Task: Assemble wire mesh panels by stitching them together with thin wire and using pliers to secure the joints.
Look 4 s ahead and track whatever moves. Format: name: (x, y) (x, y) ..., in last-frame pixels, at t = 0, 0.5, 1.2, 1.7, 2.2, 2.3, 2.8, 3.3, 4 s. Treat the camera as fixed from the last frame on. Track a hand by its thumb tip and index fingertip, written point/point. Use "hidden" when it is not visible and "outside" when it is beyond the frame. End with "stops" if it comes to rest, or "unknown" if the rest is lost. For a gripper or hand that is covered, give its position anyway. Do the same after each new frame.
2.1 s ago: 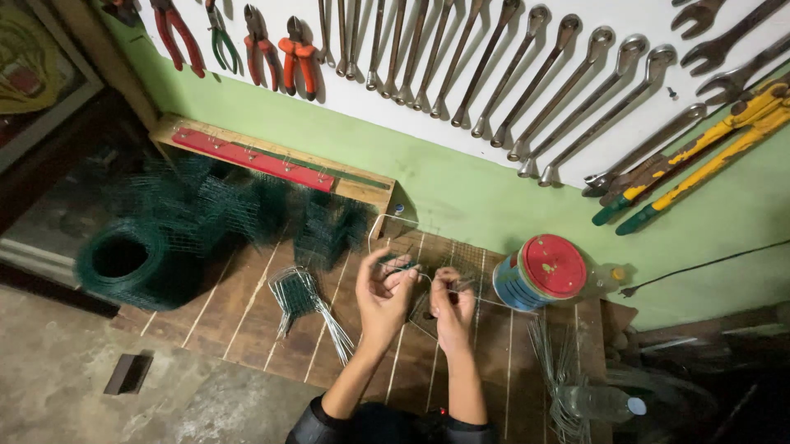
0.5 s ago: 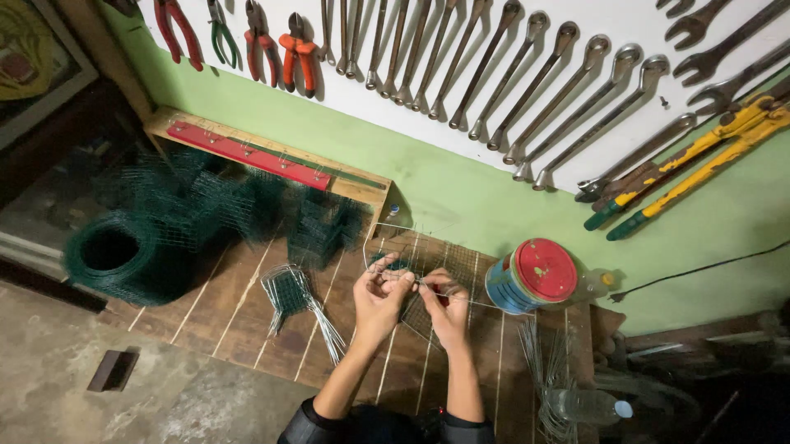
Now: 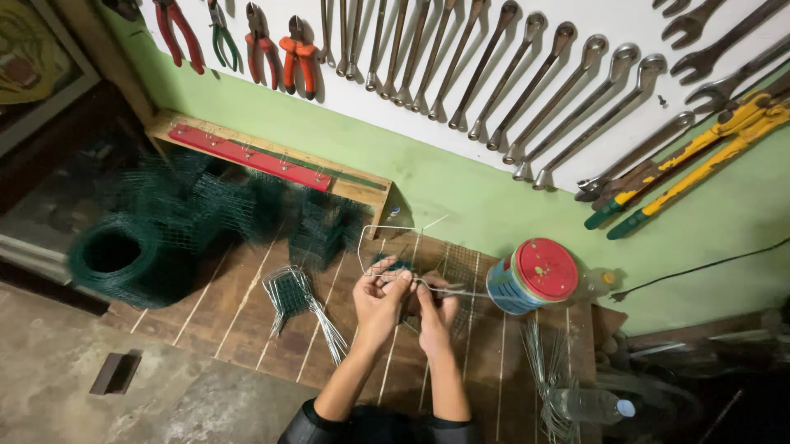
bent wire frame with mesh panel: (399, 255) (394, 255) (398, 258) (396, 259) (403, 264) (399, 262) (419, 261) (426, 263) (439, 277)
small red-handled pliers: (444, 291) (445, 298) (448, 303) (445, 302) (445, 291) (441, 290) (439, 304) (446, 304) (451, 316)
left hand: (404, 277)/(396, 260) (403, 276)/(397, 261) (418, 286)/(409, 260) (413, 284)/(406, 266) (415, 283)/(409, 273) (415, 279)/(408, 268) (433, 277)/(424, 272) (443, 278)/(433, 277) (445, 282)/(437, 285)
right hand: (419, 285)/(420, 283) (424, 286)/(426, 275) (431, 288)/(430, 281) (425, 285)/(426, 278) (433, 278)/(431, 275) (436, 285)/(434, 280) (446, 291)/(438, 282) (454, 288)/(440, 285) (461, 286)/(446, 301)

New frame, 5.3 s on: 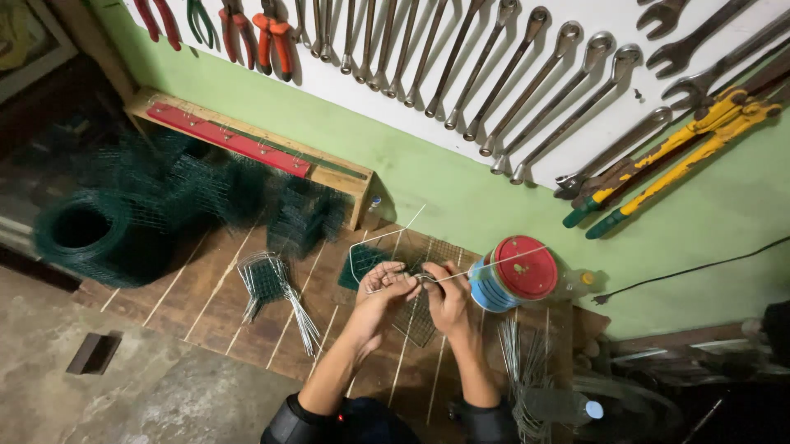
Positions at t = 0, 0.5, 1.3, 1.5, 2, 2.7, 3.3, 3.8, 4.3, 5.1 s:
bent wire frame with mesh panel: (391, 258) (392, 258) (404, 263) (404, 264) (398, 263) (406, 266) (420, 262) (421, 264) (417, 268) (401, 261)
small red-handled pliers: (432, 274) (431, 282) (449, 276) (449, 279) (436, 289) (447, 306) (459, 306) (455, 313) (451, 317) (419, 308)
left hand: (406, 280)/(402, 267) (407, 281)/(401, 259) (412, 286)/(412, 267) (413, 287)/(413, 268) (417, 289)/(412, 269) (418, 291)/(409, 265) (412, 292)/(411, 266) (413, 298)/(408, 263) (413, 295)/(409, 267) (402, 289)/(398, 266)
right hand: (424, 280)/(426, 264) (426, 287)/(428, 270) (424, 293)/(436, 270) (428, 288)/(439, 273) (432, 287)/(434, 287) (440, 292)/(432, 287) (455, 288)/(442, 296) (452, 293)/(441, 303) (449, 296)/(436, 300) (416, 301)/(412, 286)

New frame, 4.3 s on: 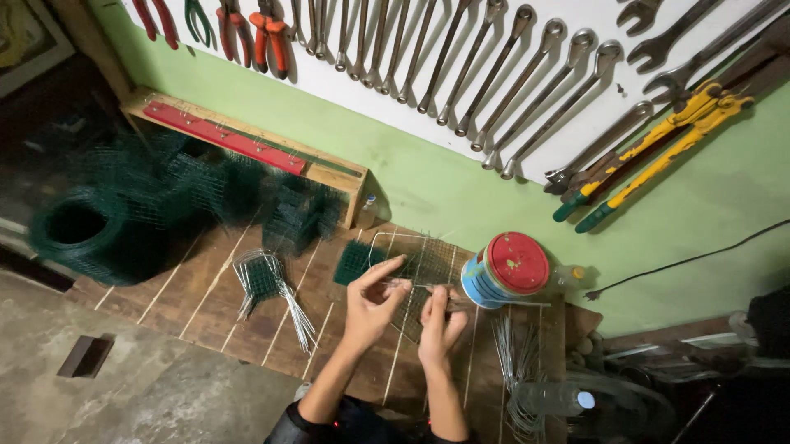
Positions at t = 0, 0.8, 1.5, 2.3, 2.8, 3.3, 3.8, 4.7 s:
bent wire frame with mesh panel: (410, 260) (393, 254) (381, 250) (381, 237) (376, 232) (375, 231) (366, 236) (364, 231)
small red-handled pliers: (444, 308) (412, 301) (381, 295) (409, 250) (404, 240) (401, 240) (388, 264) (390, 252)
left hand: (406, 287)/(402, 259) (395, 281)/(391, 258) (363, 273)/(370, 256) (370, 262)/(377, 239) (367, 259)/(374, 236) (366, 260)/(373, 237) (359, 254)/(362, 243) (354, 258)/(360, 235)
right hand: (441, 288)/(429, 292) (409, 293)/(405, 279) (387, 276)/(377, 277) (392, 266)/(395, 246) (383, 264)/(386, 239) (382, 265)/(387, 242) (377, 260)/(382, 258) (367, 266)/(381, 247)

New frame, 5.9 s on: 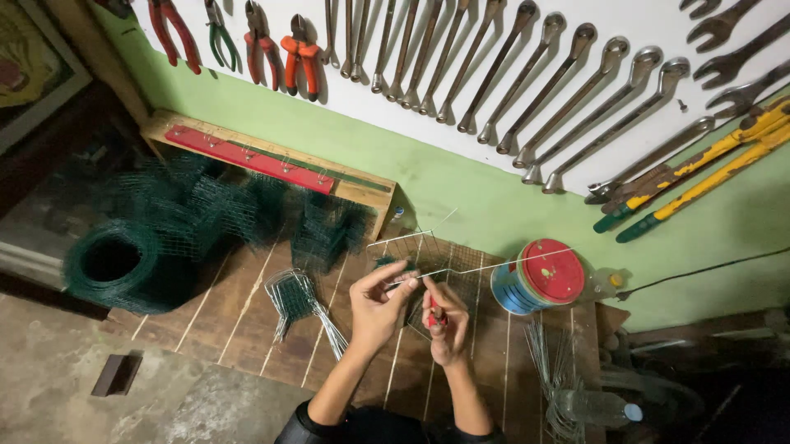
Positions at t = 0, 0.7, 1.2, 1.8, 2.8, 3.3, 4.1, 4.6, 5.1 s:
bent wire frame with mesh panel: (407, 258) (404, 259) (401, 255) (405, 254) (419, 270) (412, 270) (449, 271) (426, 263) (450, 265)
small red-handled pliers: (433, 310) (428, 309) (426, 308) (431, 289) (447, 277) (440, 287) (457, 280) (474, 281) (474, 293)
left hand: (412, 284)/(407, 263) (410, 285)/(404, 265) (405, 284)/(399, 262) (403, 283)/(396, 257) (410, 292)/(412, 268) (414, 296)/(414, 270) (390, 277)/(387, 259) (394, 278)/(392, 264) (420, 284)/(401, 274)
right hand: (432, 322)/(423, 277) (428, 322)/(419, 280) (424, 320)/(415, 282) (417, 289)/(416, 272) (420, 294)/(432, 277) (423, 296)/(433, 286) (445, 272)/(442, 276) (466, 277)/(462, 261) (467, 290)/(464, 302)

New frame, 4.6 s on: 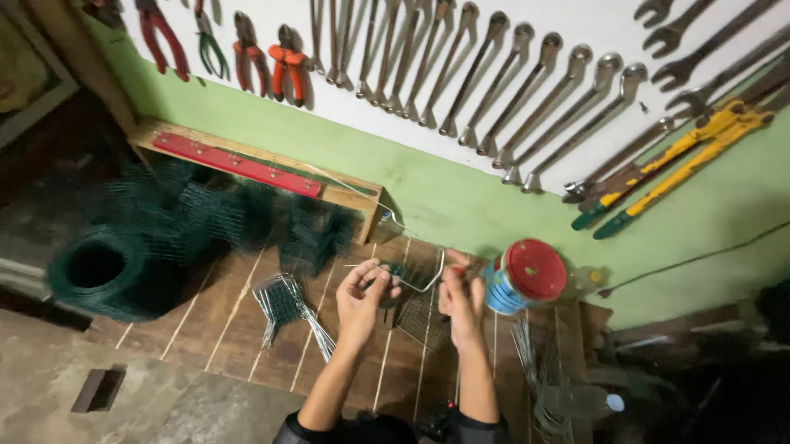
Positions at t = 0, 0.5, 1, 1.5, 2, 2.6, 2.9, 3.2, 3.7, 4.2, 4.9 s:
bent wire frame with mesh panel: (413, 259) (436, 260) (438, 251) (445, 248) (441, 248) (443, 255) (442, 262) (441, 261) (441, 248) (450, 252) (445, 255)
small red-handled pliers: (459, 274) (461, 287) (457, 290) (460, 281) (457, 288) (468, 295) (466, 299) (467, 300) (456, 309) (450, 304) (446, 303)
left hand: (383, 274)/(380, 261) (408, 279)/(389, 270) (423, 287)/(403, 274) (422, 277)/(405, 270) (431, 276)/(403, 275) (438, 287)/(434, 277) (440, 288)/(435, 280) (440, 289)/(437, 280) (436, 275)/(435, 261) (445, 280)/(443, 266) (437, 281)/(436, 269)
right hand: (451, 270)/(448, 255) (454, 283)/(452, 295) (444, 281)/(441, 290) (448, 273)/(443, 277) (444, 277)/(439, 278) (455, 284)/(451, 286) (452, 289)/(448, 291) (455, 288)/(451, 293) (466, 292)/(453, 277) (453, 287)/(440, 286) (447, 286)/(431, 294)

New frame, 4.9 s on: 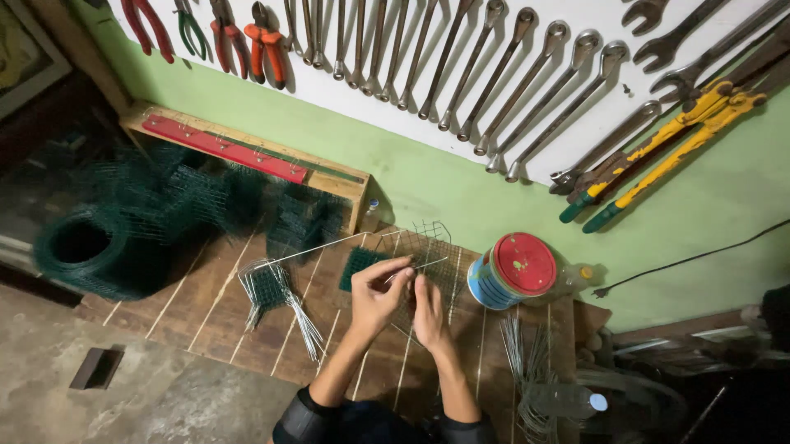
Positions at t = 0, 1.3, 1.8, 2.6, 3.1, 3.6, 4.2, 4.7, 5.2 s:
bent wire frame with mesh panel: (417, 247) (410, 248) (397, 235) (391, 240) (395, 243) (394, 240) (393, 247) (400, 253) (408, 262)
small red-handled pliers: (421, 296) (432, 265) (407, 273) (406, 264) (417, 265) (403, 281) (416, 289) (418, 294) (421, 302)
left hand: (408, 273)/(407, 260) (398, 276)/(404, 260) (386, 268)/(387, 253) (373, 267)/(380, 249) (378, 269)/(386, 254) (382, 271)/(384, 255) (378, 287)/(380, 252) (377, 296)/(381, 261) (382, 291)/(389, 271)
right hand: (422, 279)/(408, 286) (409, 278)/(421, 262) (395, 265)/(401, 261) (387, 273)/(399, 259) (390, 277)/(405, 263) (392, 274)/(400, 278) (416, 272)/(405, 276) (418, 280)/(410, 286) (422, 286)/(412, 289)

